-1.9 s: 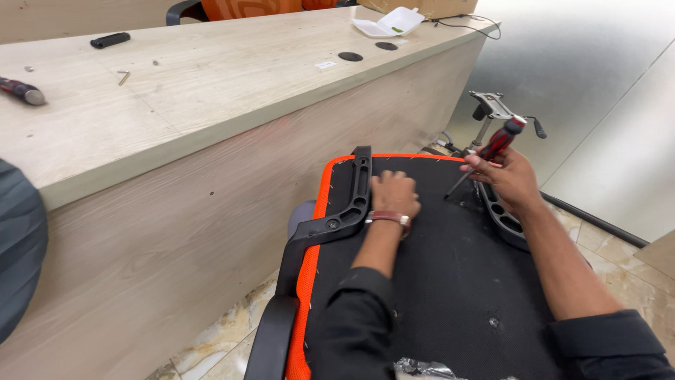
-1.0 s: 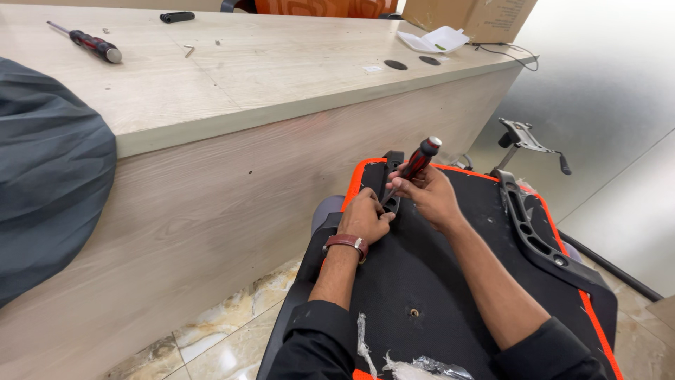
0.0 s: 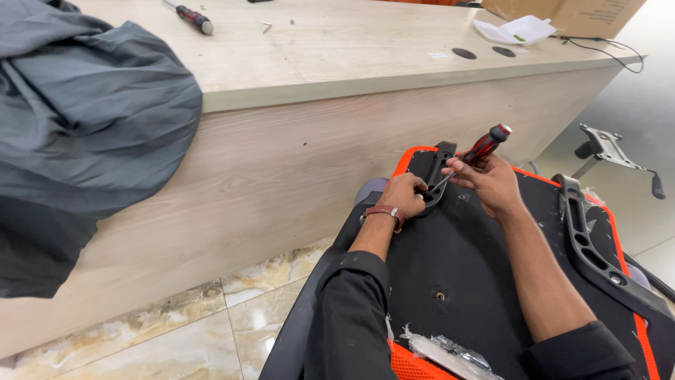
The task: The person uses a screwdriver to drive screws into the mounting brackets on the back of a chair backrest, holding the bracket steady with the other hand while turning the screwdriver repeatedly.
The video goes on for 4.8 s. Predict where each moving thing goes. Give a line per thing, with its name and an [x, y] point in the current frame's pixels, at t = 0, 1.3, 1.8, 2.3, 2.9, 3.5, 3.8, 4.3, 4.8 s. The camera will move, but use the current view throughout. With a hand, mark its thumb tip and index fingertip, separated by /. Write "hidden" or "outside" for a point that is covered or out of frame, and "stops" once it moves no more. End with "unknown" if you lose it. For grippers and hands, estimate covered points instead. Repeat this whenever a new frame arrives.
red and black screwdriver: [477, 152] [437, 144] [437, 141] [437, 145] [433, 145] [431, 146] [433, 147] [428, 143] [435, 145]
left hand: [419, 197]/[426, 189] [399, 200]/[397, 197] [402, 197]/[403, 190] [405, 197]/[404, 191] [411, 195]/[406, 195] [411, 198]/[406, 196] [411, 198]/[409, 194] [406, 194]/[405, 194] [411, 198]/[407, 197]
right hand: [459, 161]/[458, 154] [421, 158]/[423, 148] [421, 157]/[424, 149] [418, 164]/[423, 149] [418, 164]/[419, 147] [412, 165]/[417, 147] [414, 164]/[418, 147] [415, 165]/[417, 139] [421, 165]/[422, 143]

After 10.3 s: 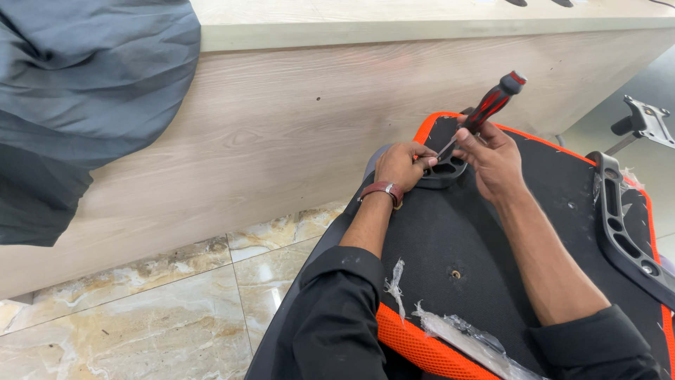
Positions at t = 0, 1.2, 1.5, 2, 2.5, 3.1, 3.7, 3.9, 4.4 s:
right hand: [460, 131]/[460, 119] [445, 146]/[450, 124] [444, 145]/[454, 127] [443, 144]/[448, 132] [450, 143]/[451, 127] [447, 147]/[452, 128] stops

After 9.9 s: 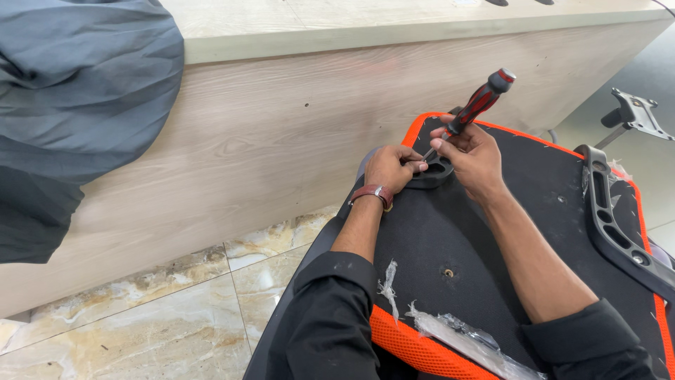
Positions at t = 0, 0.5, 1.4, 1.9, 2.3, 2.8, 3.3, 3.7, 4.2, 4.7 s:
red and black screwdriver: [471, 110] [467, 113] [470, 114] [468, 113] [470, 112] [477, 121] [484, 119] [477, 119] [480, 120] [485, 118]
right hand: [436, 144]/[442, 120] [433, 146]/[438, 120] [428, 148]/[435, 123] [430, 147]/[436, 123] [435, 148]/[441, 120] [430, 148]/[445, 117] stops

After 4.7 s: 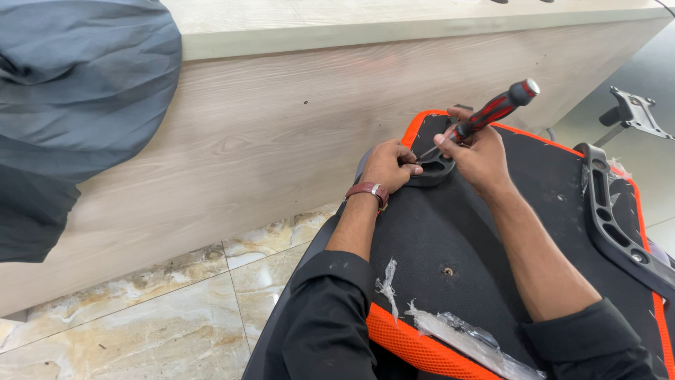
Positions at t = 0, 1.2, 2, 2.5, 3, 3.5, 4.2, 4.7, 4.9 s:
red and black screwdriver: [485, 116] [466, 109] [469, 110] [470, 108] [469, 107] [470, 113] [467, 126] [471, 102] [469, 105]
left hand: [420, 171]/[414, 164] [424, 176]/[412, 164] [419, 171]/[426, 156] [419, 175]/[420, 159] stops
right hand: [436, 139]/[448, 112] [431, 142]/[437, 121] [433, 144]/[440, 119] [431, 143]/[439, 122] [430, 146]/[441, 115] [432, 145]/[440, 113] [427, 152]/[436, 117] [443, 140]/[452, 116] [441, 141]/[449, 119]

